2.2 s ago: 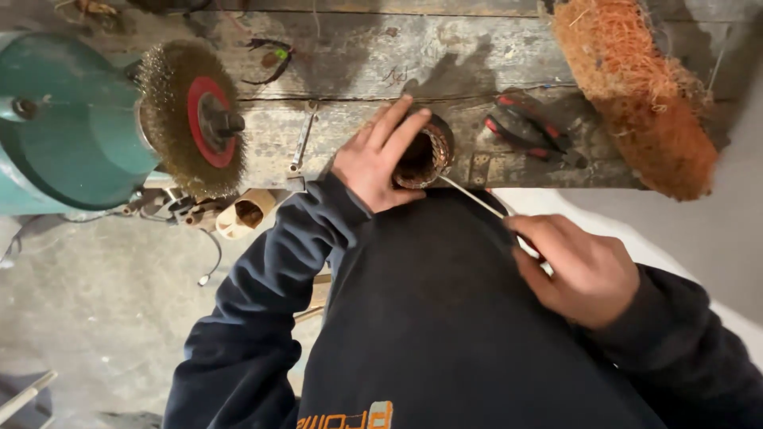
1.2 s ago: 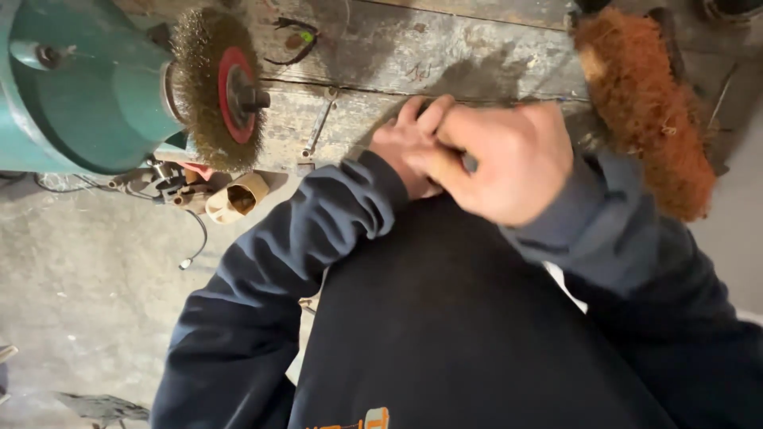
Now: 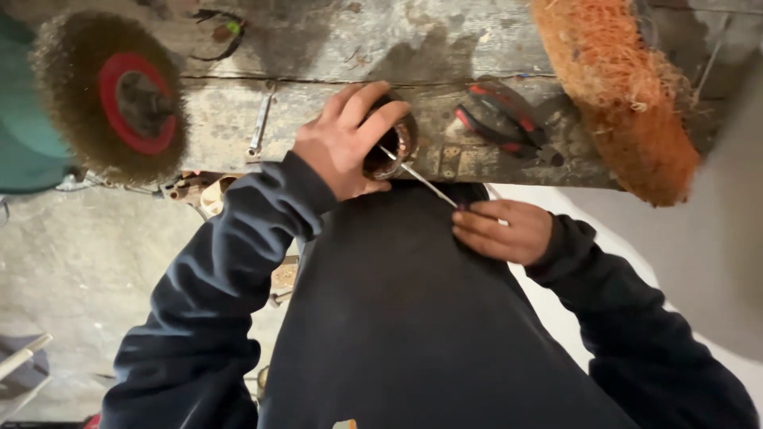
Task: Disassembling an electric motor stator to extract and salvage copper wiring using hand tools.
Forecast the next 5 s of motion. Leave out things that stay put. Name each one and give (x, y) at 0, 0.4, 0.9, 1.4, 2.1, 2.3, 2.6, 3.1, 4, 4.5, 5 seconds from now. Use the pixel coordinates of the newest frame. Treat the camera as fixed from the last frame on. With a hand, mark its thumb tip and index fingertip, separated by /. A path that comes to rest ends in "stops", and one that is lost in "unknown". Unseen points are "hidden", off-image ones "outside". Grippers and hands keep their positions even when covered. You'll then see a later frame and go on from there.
red-handled flat screwdriver: (446, 199) (431, 215) (383, 222) (425, 228) (540, 173) (523, 167) (532, 152) (464, 39) (382, 63) (337, 133) (338, 167)
left hand: (381, 189)/(404, 107) (382, 189)/(408, 104) (386, 187)/(410, 103) (384, 194)/(401, 92) (384, 186)/(368, 115) (369, 189)/(406, 120) (393, 203)/(371, 99) (410, 187)/(360, 114) (410, 180)/(362, 108) (409, 178)/(370, 108) (410, 180)/(369, 112)
right hand: (475, 236)/(461, 229) (450, 251)/(447, 242) (351, 207)/(393, 220) (439, 237)/(459, 235) (552, 225)/(538, 194) (553, 205)/(548, 173) (559, 170)/(572, 139) (496, 38)/(478, 7) outside/(410, 10) (374, 117)/(405, 140) (357, 248)/(374, 220)

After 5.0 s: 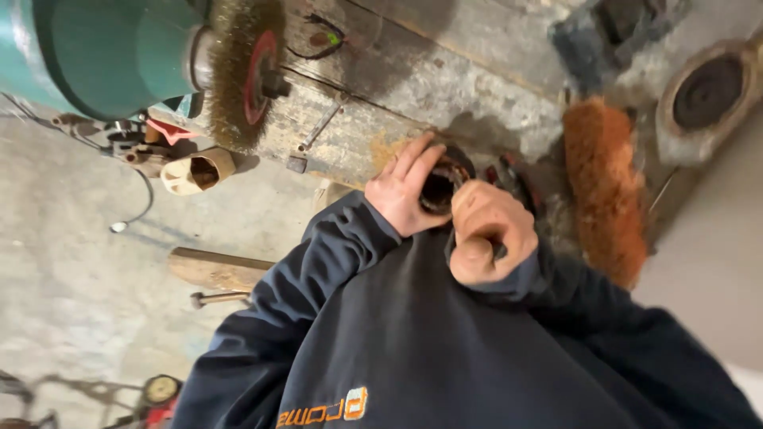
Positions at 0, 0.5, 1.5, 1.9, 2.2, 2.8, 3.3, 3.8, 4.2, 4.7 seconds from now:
motor stator with copper windings: (445, 184) (436, 181) (438, 182) (446, 183) (441, 188) (434, 179) (436, 184) (418, 183) (418, 171) (418, 171)
red-handled flat screwdriver: (459, 185) hidden hidden (472, 187) (501, 167) (555, 130) (510, 151) (521, 116) stops
red and black pliers: (515, 181) (515, 181) (515, 181) (515, 181) (515, 181) (515, 181) (515, 181) (515, 180) (576, 236) (450, 263)
left hand: (449, 212)/(439, 146) (454, 212)/(444, 153) (455, 204)/(448, 147) (455, 203)/(457, 149) (455, 214)/(464, 156) (461, 226)/(463, 157) (463, 212)/(458, 152) (413, 212)/(464, 170) (427, 250)/(457, 221) (458, 269)/(469, 249)
right hand: (469, 254)/(461, 236) (475, 248)/(471, 242) (494, 226)/(499, 232) (457, 235)/(475, 247) (515, 230)/(507, 241) (637, 179)/(609, 153) (531, 182)/(537, 161) (503, 180)/(522, 154) (544, 230)/(594, 204) (433, 286)/(473, 238)

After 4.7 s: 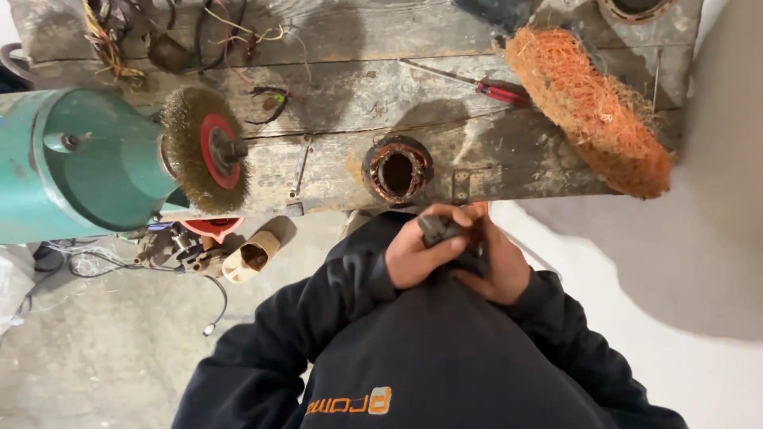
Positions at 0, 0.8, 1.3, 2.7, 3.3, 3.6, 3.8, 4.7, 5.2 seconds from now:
motor stator with copper windings: (397, 170) (397, 170) (402, 173) (394, 189) (396, 185) (393, 187) (393, 188) (395, 186) (368, 170)
red and black pliers: (455, 238) (495, 201) (469, 195) (454, 226) (474, 219) (445, 222) (459, 223) (474, 212) (456, 208)
left hand: (456, 239)/(462, 218) (416, 215)/(410, 156) (405, 216)/(411, 146) (392, 228)/(417, 165) (393, 229)/(419, 162) (392, 226)/(416, 161) (384, 229)/(421, 162) (395, 217)/(426, 174) (365, 206)/(352, 133)
right hand: (459, 269)/(475, 208) (495, 237)/(492, 200) (497, 196)/(498, 157) (456, 233)/(471, 207) (481, 223)/(489, 198) (444, 227)/(459, 199) (466, 229)/(480, 195) (481, 213)/(487, 177) (461, 226)/(472, 181)

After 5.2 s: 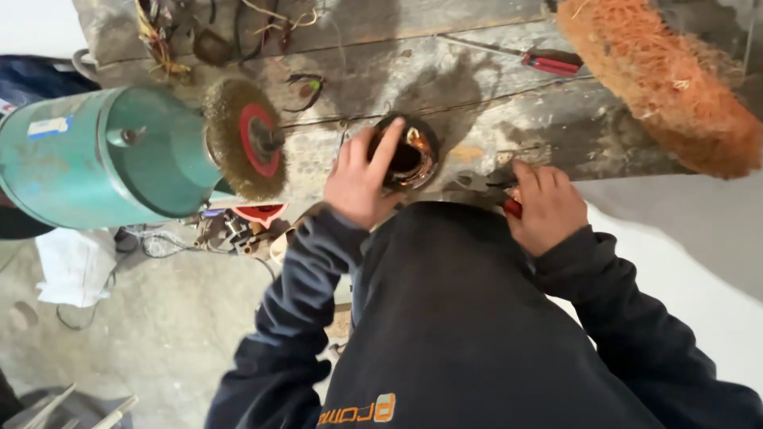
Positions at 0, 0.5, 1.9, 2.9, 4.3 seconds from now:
motor stator with copper windings: (407, 153) (434, 149) (422, 154) (420, 151) (419, 162)
red and black pliers: (500, 191) (482, 194) (477, 198) (469, 192) (521, 175)
left hand: (403, 189)/(388, 115) (439, 191)/(419, 114) (429, 189)/(401, 114) (429, 185)/(396, 110) (399, 153)/(401, 134)
right hand: (506, 210)/(518, 161) (492, 219)/(512, 168) (476, 216)/(503, 178) (477, 211)/(492, 188) (513, 200)/(529, 166)

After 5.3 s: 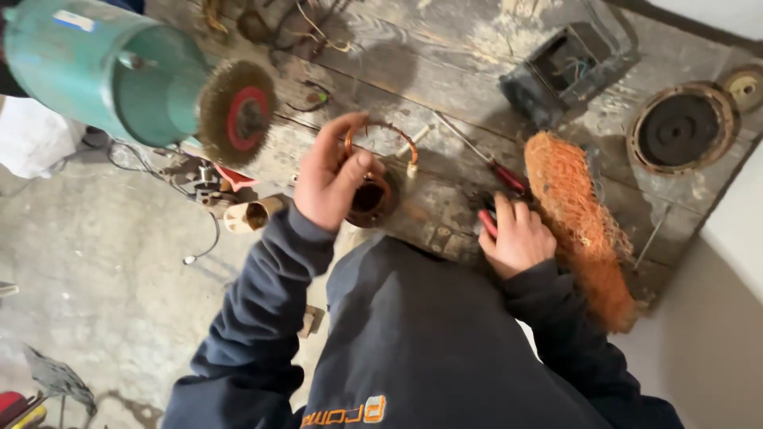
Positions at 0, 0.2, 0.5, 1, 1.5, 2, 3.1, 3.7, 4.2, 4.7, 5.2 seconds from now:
loop of copper wire: (381, 129) (388, 166) (404, 178) (382, 237) (343, 156) (374, 242) (365, 238) (385, 215) (413, 226) (383, 226) (249, 221)
cream insulation strip: (411, 173) (428, 204) (436, 216) (384, 290) (462, 201) (419, 140) stops
left hand: (372, 159)/(369, 124) (374, 186)/(371, 149) (378, 206)/(380, 168) (342, 228)/(372, 213) (302, 164)/(319, 142) (345, 230)/(356, 210) (349, 223)/(356, 213) (364, 202)/(356, 189) (389, 217)/(385, 201) (340, 232)/(333, 217) (234, 227)/(235, 225)
right hand: (483, 231)/(497, 195) (474, 226)/(493, 193) (416, 215)/(437, 189) (401, 285)/(388, 304) (445, 210)/(458, 211) (395, 241)/(381, 237) (383, 219)/(378, 214) (425, 204)/(434, 208) (441, 206)/(436, 222) (427, 221)/(426, 237) (346, 214)/(351, 201)

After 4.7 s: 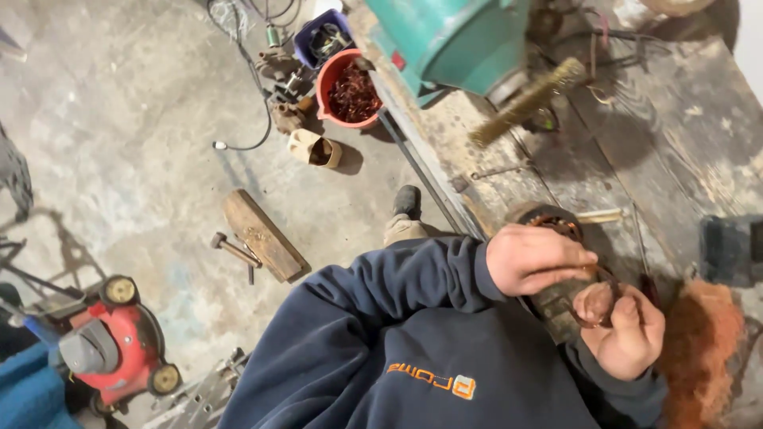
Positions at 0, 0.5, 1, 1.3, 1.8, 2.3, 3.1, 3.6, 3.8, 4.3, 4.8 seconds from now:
motor stator with copper windings: (546, 231) (546, 231) (546, 231) (546, 231) (545, 232) (535, 229) (539, 230) (532, 232) stops
red and black pliers: (616, 319) (616, 319) (616, 319) (616, 319) (603, 290) (563, 315) (560, 306) (516, 285) (532, 293) (526, 289) (517, 280)
loop of copper wire: (594, 286) (363, 167) hidden hidden hidden hidden hidden hidden hidden hidden hidden
left hand: (577, 273)/(588, 259) (348, 163)/(348, 162) (345, 125)/(335, 125) (423, 214)/(423, 208) (524, 239)/(551, 202) (506, 254)/(578, 213) (511, 248)/(580, 216) (505, 247)/(582, 216) (502, 246)/(578, 217) (509, 248)/(580, 220) (563, 218)/(562, 218)
right hand: (626, 304)/(594, 309) (545, 247)/(546, 235) (570, 298)/(576, 292) (593, 306)/(604, 306) (585, 297)/(627, 286) (549, 320)/(555, 306) (554, 308)/(583, 298) (508, 295)/(541, 292) (525, 307)/(560, 301) (517, 300)/(555, 295) (506, 287)/(545, 286)

